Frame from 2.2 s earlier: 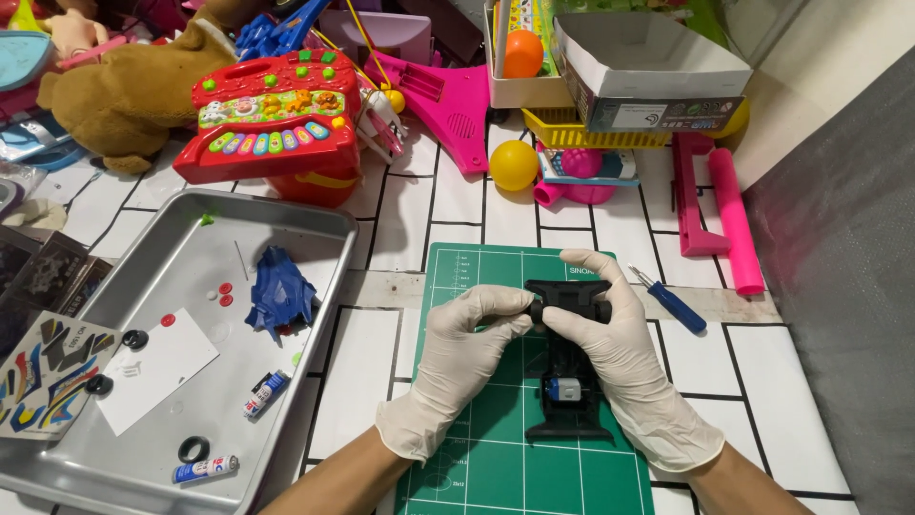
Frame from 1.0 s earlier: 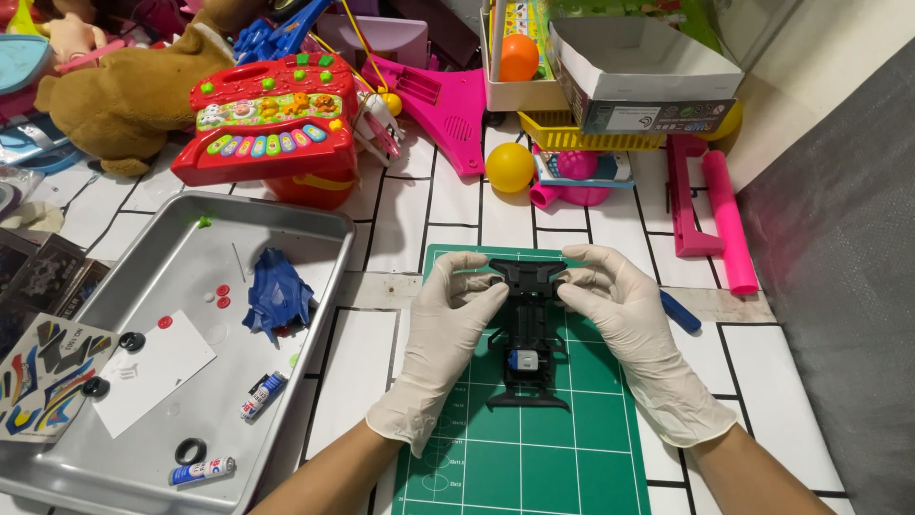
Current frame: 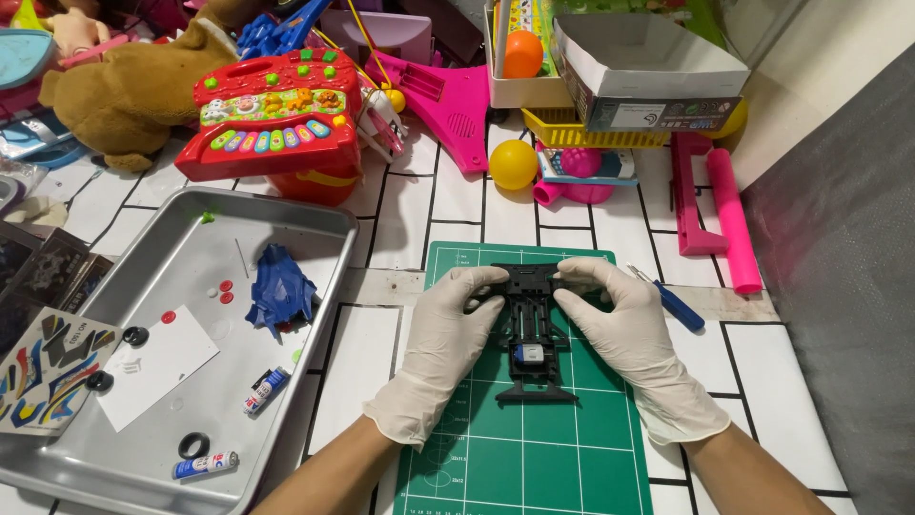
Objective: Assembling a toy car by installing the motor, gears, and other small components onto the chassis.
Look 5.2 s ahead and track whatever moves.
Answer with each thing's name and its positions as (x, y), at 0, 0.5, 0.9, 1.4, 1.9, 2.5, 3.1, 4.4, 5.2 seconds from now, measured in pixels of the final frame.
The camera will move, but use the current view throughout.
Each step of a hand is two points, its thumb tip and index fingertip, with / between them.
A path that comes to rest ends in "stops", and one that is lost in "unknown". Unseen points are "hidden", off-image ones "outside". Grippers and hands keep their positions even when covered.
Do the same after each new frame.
thin metal axle: (242, 257) (242, 257) (242, 257) hidden hidden hidden (519, 341) (547, 321) (549, 326)
black wheel hub: (134, 336) (134, 336) (134, 336) (134, 336) (134, 336) (134, 336) (134, 336) (498, 322) (533, 326)
left hand: (506, 305)/(513, 275) (503, 302)/(513, 284) (490, 298)/(499, 278) (244, 258)/(229, 284) (246, 246)/(229, 241) (354, 307)/(343, 305) (513, 345)/(504, 333) (495, 334)/(517, 298) (531, 340)/(537, 306)
right hand: (555, 297)/(554, 268) (555, 303)/(557, 272) (560, 290)/(559, 264) (575, 287)/(569, 261) (578, 286)/(574, 264) (560, 315)/(551, 291) (547, 345)/(546, 324) (554, 325)/(545, 317) (569, 343)/(562, 335)

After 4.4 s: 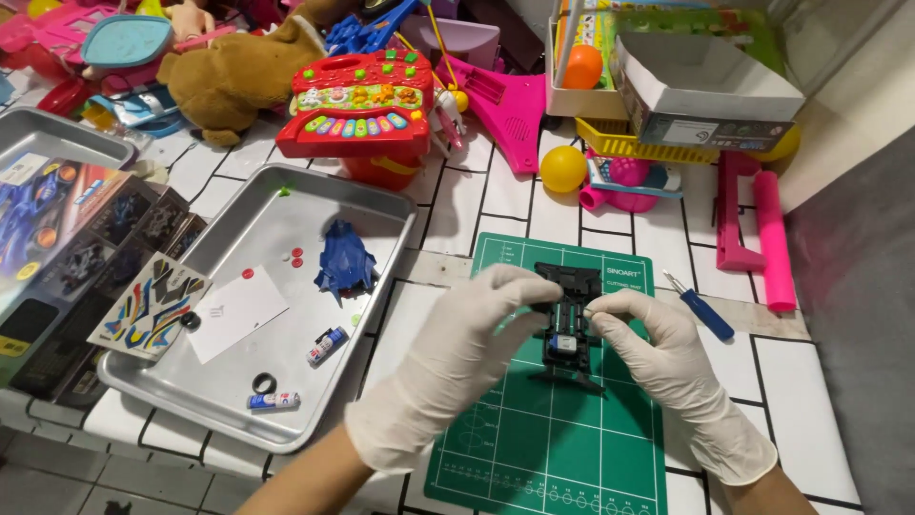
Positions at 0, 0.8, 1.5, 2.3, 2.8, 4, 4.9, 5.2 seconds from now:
black wheel hub: (545, 305) (572, 317) (573, 319) (576, 325) (576, 338) hidden (569, 329) (568, 340)
left hand: (540, 316)/(565, 284) (569, 330)/(578, 299) (569, 335)/(580, 302) (565, 340)/(582, 309) (570, 342)/(587, 322) (570, 327)/(564, 331) (567, 343)/(582, 318) (566, 330)/(574, 324)
right hand: (591, 320)/(583, 311) (604, 337)/(598, 328) (601, 337)/(596, 328) (598, 337)/(585, 343) (597, 333)/(590, 348) (597, 339)/(586, 325) (589, 326)/(578, 346) (590, 332)/(580, 356)

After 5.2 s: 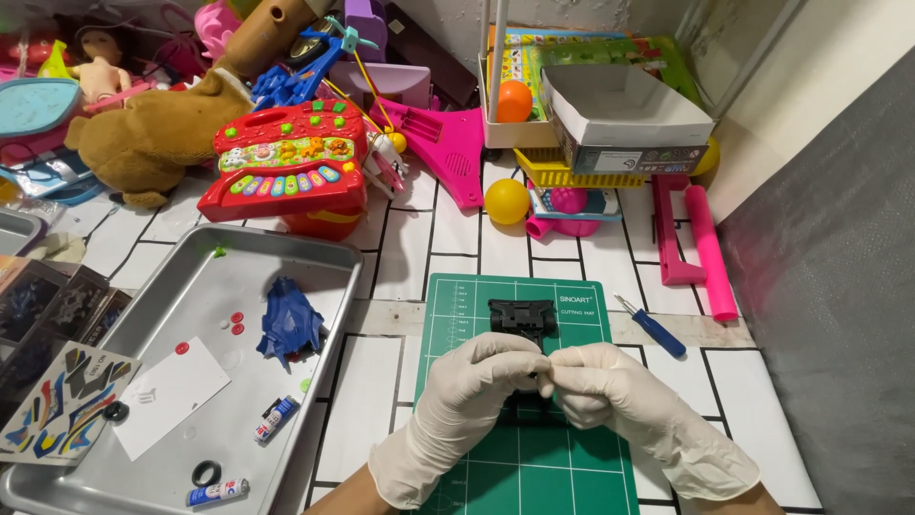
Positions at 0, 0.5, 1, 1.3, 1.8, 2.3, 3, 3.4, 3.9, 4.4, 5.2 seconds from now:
black wheel hub: (533, 376) (529, 365) (531, 366) (530, 369) (535, 362) (534, 365) (534, 369) (539, 361) (541, 366) (537, 354) (533, 368)
left hand: (528, 371)/(536, 362) (537, 390)/(535, 355) (540, 387)/(539, 351) (534, 385)/(538, 357) (529, 382)/(543, 347) (539, 378)/(528, 385) (533, 382)/(546, 357) (531, 377)/(542, 348) (531, 380)/(545, 355) (500, 397)/(502, 364) (215, 481)/(206, 472)
right hand: (555, 364)/(548, 389) (549, 380)/(536, 376) (555, 381)/(544, 367) (551, 379)/(542, 381) (554, 371)/(541, 379) (555, 381)/(547, 367) (550, 380)/(542, 369) (556, 375)/(549, 371) (553, 378)/(546, 370) (550, 369)/(543, 354) (546, 382)/(540, 367)

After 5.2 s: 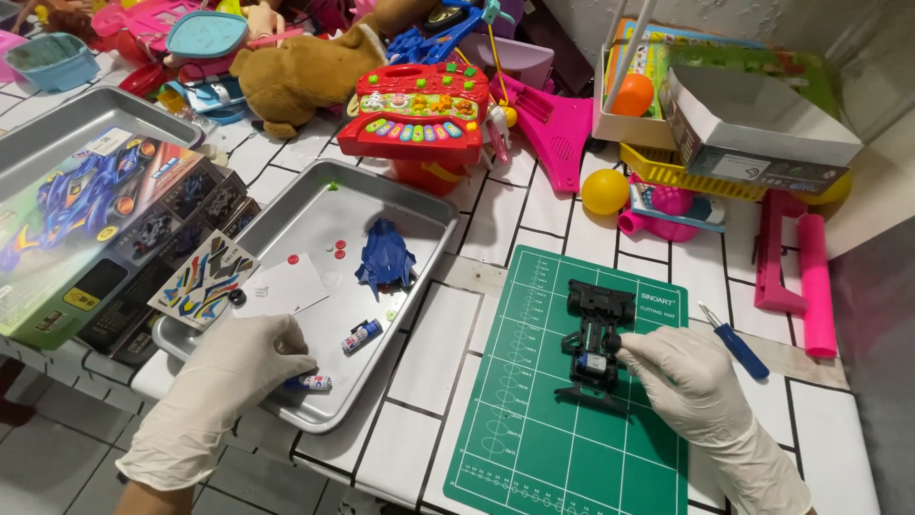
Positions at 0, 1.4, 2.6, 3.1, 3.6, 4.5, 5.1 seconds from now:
left hand: (308, 370)/(301, 361) (606, 354)/(622, 322) (606, 355)/(620, 329) (602, 353)/(621, 330) (609, 357)/(621, 332) (627, 367)/(638, 320) (617, 354)/(632, 321)
right hand: (623, 360)/(620, 344) (632, 354)/(632, 342) (629, 359)/(625, 346) (628, 359)/(625, 349) (629, 360)/(626, 349) (641, 351)/(639, 338) (638, 354)/(637, 344)

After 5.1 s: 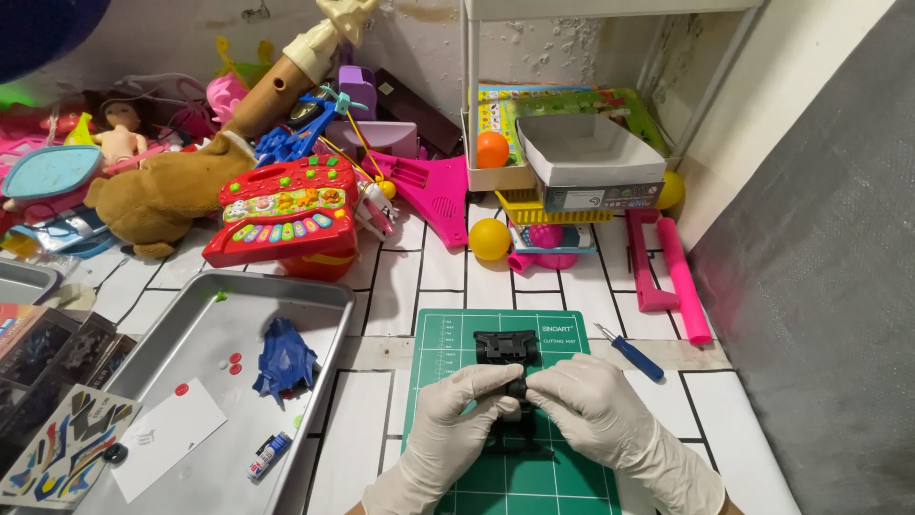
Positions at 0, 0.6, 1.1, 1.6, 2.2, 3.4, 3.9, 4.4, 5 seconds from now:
black wheel hub: (518, 388) (517, 387) (513, 400) (507, 400) (505, 397) (508, 403) (507, 406) (509, 403) (509, 395)
black rubber tire: (516, 388) (515, 387) (511, 400) (506, 400) (503, 397) (507, 403) (505, 406) (508, 403) (508, 395)
left hand: (515, 406)/(518, 371) (513, 408)/(515, 370) (500, 414)/(521, 388) (503, 419)/(505, 384) (508, 418)/(511, 384) (511, 425)/(507, 388) (507, 427)/(506, 387) (507, 414)/(515, 387) (503, 415)/(505, 379)
right hand: (534, 400)/(530, 391) (531, 398)/(524, 390) (533, 409)/(523, 402) (521, 408)/(510, 398) (519, 410)/(513, 398) (517, 411)/(516, 405) (512, 419)/(517, 408) (520, 412)/(514, 403) (519, 411)/(513, 405)

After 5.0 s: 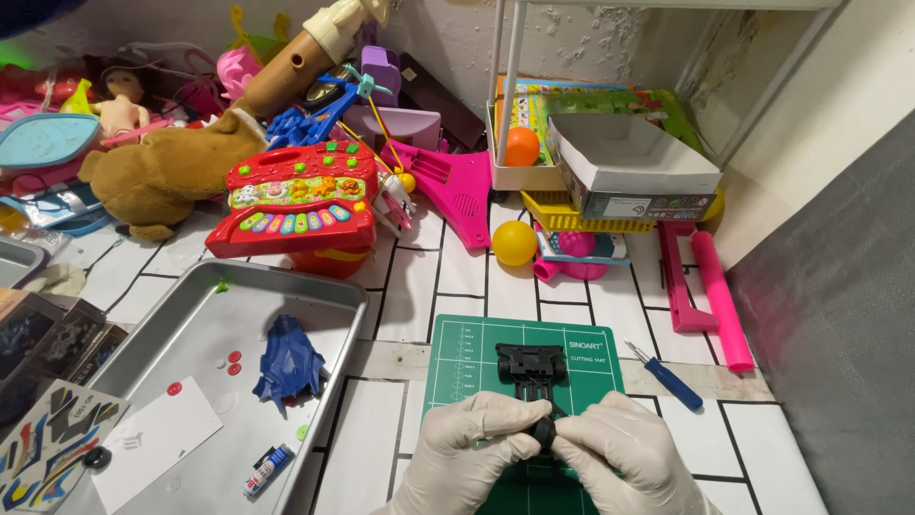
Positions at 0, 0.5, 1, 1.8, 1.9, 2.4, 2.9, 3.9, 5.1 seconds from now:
thin metal axle: hidden hidden hidden hidden hidden hidden (549, 419) (550, 421) (578, 404)
black wheel hub: (545, 431) (545, 440) (543, 439) (542, 437) (541, 438) (541, 432) (538, 419) (539, 420) (566, 421)
black rubber tire: (543, 431) (545, 440) (543, 439) (542, 437) (541, 438) (541, 432) (537, 419) (538, 420) (566, 421)
left hand: (536, 451)/(540, 412) (533, 462)/(538, 425) (533, 462)/(537, 426) (533, 461)/(540, 427) (535, 460)/(540, 426) (542, 456)/(544, 426) (535, 444)/(539, 402) (540, 446)/(547, 404) (512, 465)/(513, 435)
right hand: (555, 449)/(551, 444) (557, 456)/(553, 452) (555, 456)/(549, 449) (553, 456)/(547, 448) (553, 456)/(546, 449) (554, 444)/(543, 443) (561, 438)/(553, 424) (558, 436)/(555, 424) (575, 428)/(558, 409)

